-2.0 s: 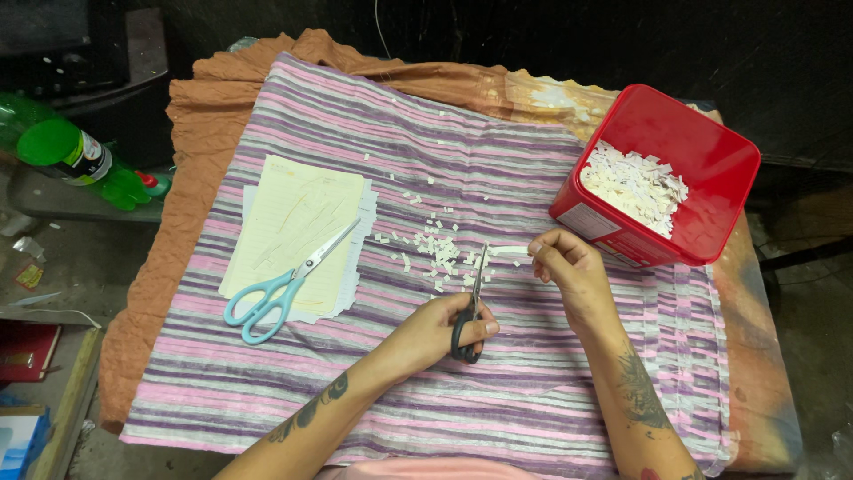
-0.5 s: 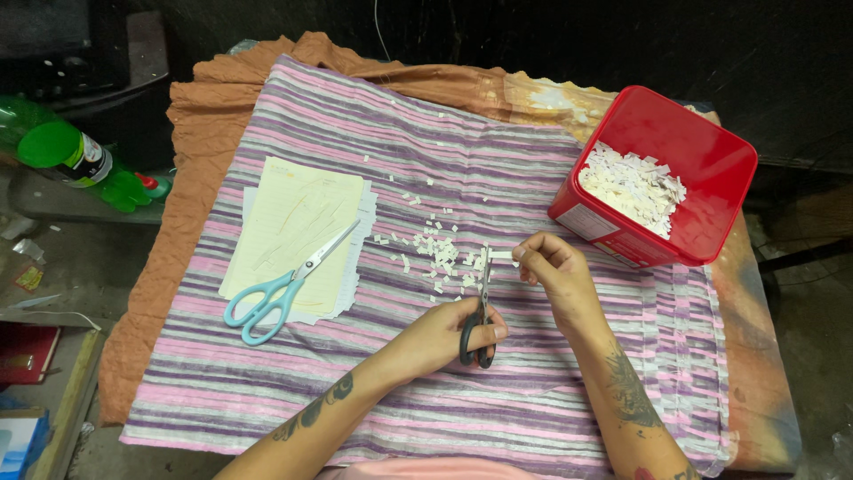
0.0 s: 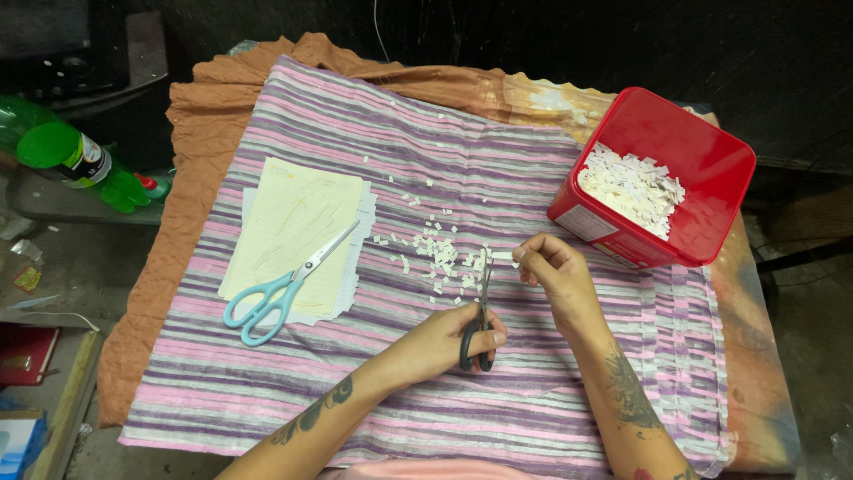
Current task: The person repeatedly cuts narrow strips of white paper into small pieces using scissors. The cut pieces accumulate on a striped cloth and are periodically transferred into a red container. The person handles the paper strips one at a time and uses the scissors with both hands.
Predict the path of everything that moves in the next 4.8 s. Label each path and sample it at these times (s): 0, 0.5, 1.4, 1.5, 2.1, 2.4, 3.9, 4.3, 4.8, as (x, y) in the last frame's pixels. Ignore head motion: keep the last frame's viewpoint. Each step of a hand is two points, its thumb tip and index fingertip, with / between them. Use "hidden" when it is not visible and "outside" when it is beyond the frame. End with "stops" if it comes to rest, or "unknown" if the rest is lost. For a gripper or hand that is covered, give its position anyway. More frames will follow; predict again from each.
right hand: (519, 251)/(519, 260) (517, 253)/(517, 262) (510, 255)/(512, 265) (508, 256)/(510, 266) (512, 258)/(506, 266) (509, 258)/(506, 266) (506, 255)/(506, 265) (500, 261)/(501, 271) (508, 257)/(496, 252)

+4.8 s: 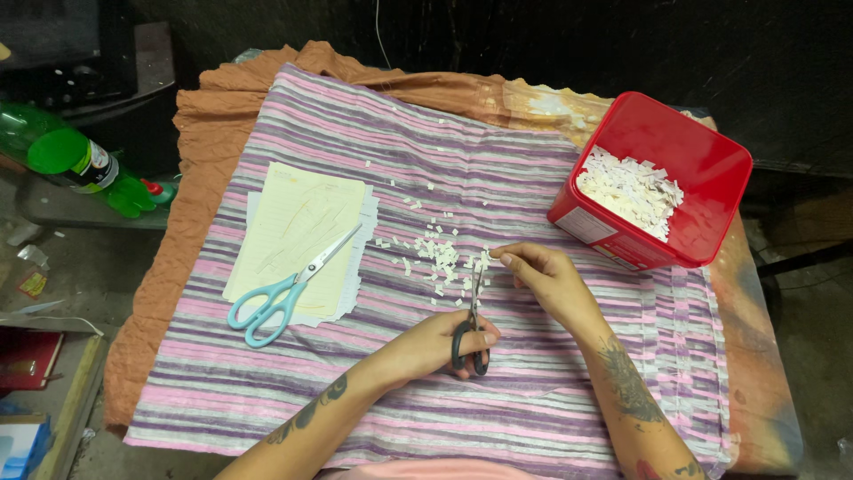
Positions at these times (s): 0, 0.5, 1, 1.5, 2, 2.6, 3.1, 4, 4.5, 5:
black-handled scissors: (473, 317) (366, 336) (358, 354) (358, 354) (358, 354) (358, 354) (358, 354) (457, 293) (466, 299) (481, 313)
white paper strip: hidden hidden hidden hidden (245, 278) (488, 289) (516, 278) (518, 268) (537, 257) (542, 257)
left hand: (495, 335)/(496, 344) (354, 366)/(341, 341) (218, 294)/(210, 284) (218, 286)/(205, 280) (246, 284)/(245, 280) (445, 308)/(436, 301) (404, 296)/(403, 284) (453, 329)/(460, 301) (486, 326)/(483, 316) (509, 334)/(494, 328)
right hand: (506, 262)/(494, 257) (440, 276)/(439, 271) (293, 327)/(288, 305) (270, 343)/(256, 305) (292, 326)/(281, 286) (468, 305)/(466, 296) (495, 282)/(497, 285) (510, 269)/(505, 274) (525, 258)/(522, 262) (527, 258)/(523, 260)

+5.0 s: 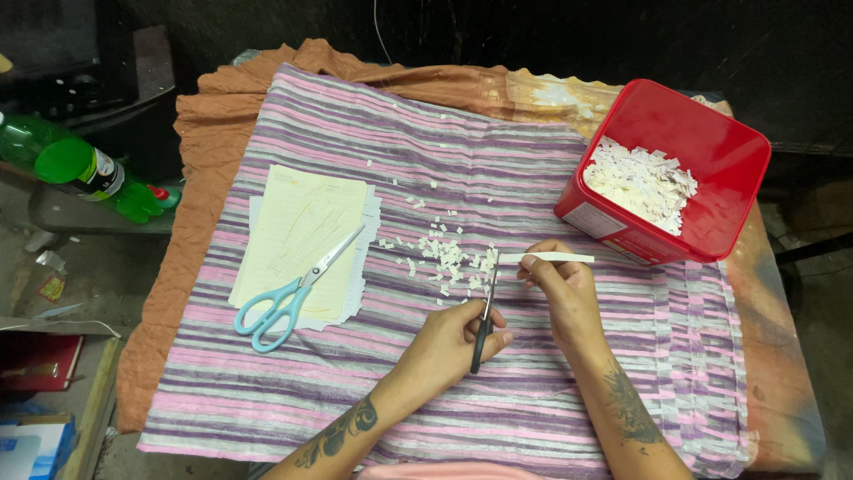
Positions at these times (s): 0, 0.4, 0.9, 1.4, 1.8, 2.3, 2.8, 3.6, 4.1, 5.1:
white paper strip: (545, 257) (543, 258) (539, 260) (538, 261) (536, 264) (525, 262) (524, 262) (522, 264) (520, 264) (516, 268)
right hand: (530, 258)/(526, 261) (525, 259)/(523, 265) (517, 262)/(514, 268) (514, 266)/(509, 270) (511, 267)/(510, 272) (533, 263)/(529, 267) (531, 264)/(527, 268) (523, 266)/(519, 270) (521, 266)/(518, 270) (510, 269)/(506, 275)

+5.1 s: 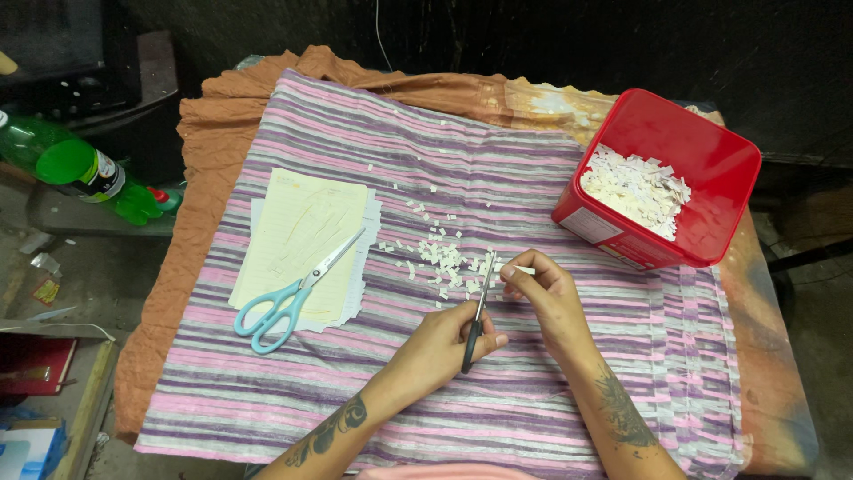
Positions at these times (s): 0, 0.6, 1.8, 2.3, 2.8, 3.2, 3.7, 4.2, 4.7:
black-handled scissors: (478, 315) (476, 316) (477, 314) (477, 317) (477, 317) (478, 317) (484, 321) (446, 301) (378, 321)
left hand: (505, 342)/(484, 340) (505, 342)/(484, 340) (505, 340)/(484, 336) (507, 348)/(490, 330) (509, 346)/(492, 333) (507, 343)/(487, 339) (511, 351)/(494, 341) (476, 326)/(454, 322) (376, 358)/(361, 333)
right hand: (508, 270)/(504, 276) (508, 272)/(506, 278) (513, 276)/(511, 281) (512, 274)/(510, 277) (511, 274)/(509, 277) (508, 275)/(505, 278) (508, 276)/(505, 279) (506, 276)/(493, 268) (491, 284)/(482, 274)

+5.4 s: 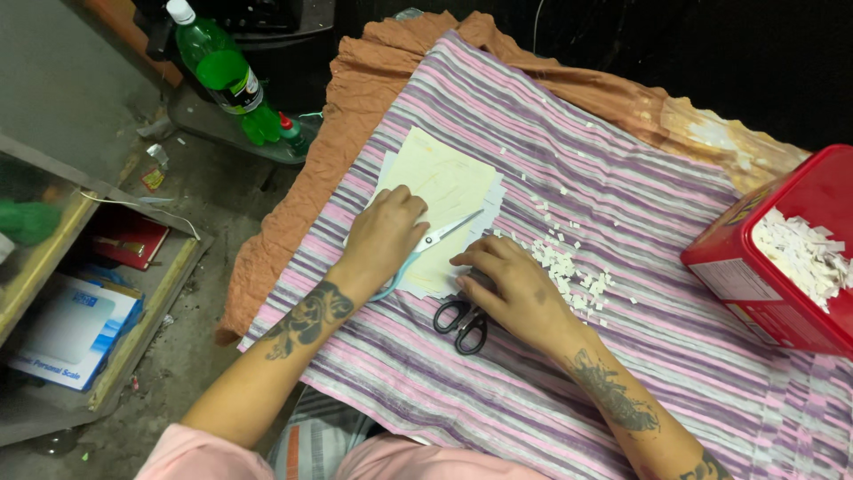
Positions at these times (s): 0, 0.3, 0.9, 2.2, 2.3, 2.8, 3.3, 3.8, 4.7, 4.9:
black-handled scissors: (471, 315) (471, 315) (471, 315) (504, 291) (502, 291) (589, 281) (633, 306) stops
white paper strip: hidden hidden (414, 177) (645, 285) (650, 283) (686, 273) (699, 265) (689, 265) (678, 269) (678, 269)
left hand: (422, 227)/(419, 217) (420, 224)/(413, 222) (404, 193)/(400, 190) (482, 314)/(481, 290) (480, 319)/(480, 287) (564, 309)/(571, 287) (612, 340)/(624, 318) stops
right hand: (461, 284)/(457, 263) (459, 288)/(456, 270) (494, 282)/(488, 266) (645, 289)/(644, 294) (650, 286)/(648, 293) (700, 277)/(691, 283) (712, 270)/(705, 276) (697, 268)/(690, 275) (683, 270)/(676, 277) (683, 270)/(676, 277)

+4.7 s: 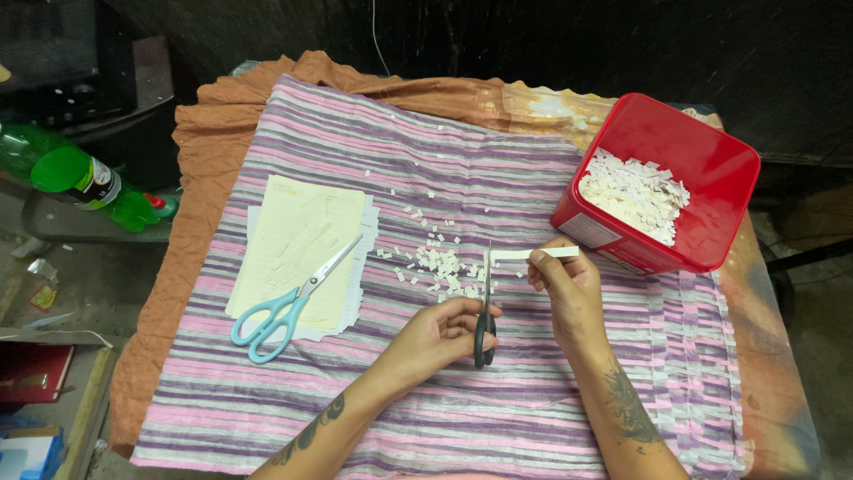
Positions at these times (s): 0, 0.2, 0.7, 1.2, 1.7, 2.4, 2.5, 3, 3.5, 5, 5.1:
black-handled scissors: (486, 309) (485, 309) (487, 312) (491, 314) (492, 316) (494, 317) (492, 318) (495, 318) (497, 323) (483, 317) (483, 317)
white paper strip: (534, 253) (534, 253) (536, 254) (535, 255) (534, 256) (529, 258) (531, 258) (530, 259) (532, 259) (513, 259) (513, 259)
left hand: (491, 339)/(500, 314) (490, 339)/(499, 316) (495, 345)/(502, 320) (496, 346)/(505, 321) (497, 349)/(505, 323) (498, 350)/(506, 325) (498, 350)/(507, 325) (500, 350)/(509, 325) (500, 354)/(510, 327) (489, 348)/(498, 323) (489, 348)/(498, 323)
right hand: (538, 253)/(536, 261) (538, 253)/(535, 261) (536, 254)/(533, 262) (534, 255)/(531, 263) (531, 257)/(528, 265) (523, 259)/(522, 268) (524, 259)/(523, 268) (521, 261)/(520, 271) (522, 259)/(521, 268) (533, 257)/(533, 266) (533, 257)/(534, 266)

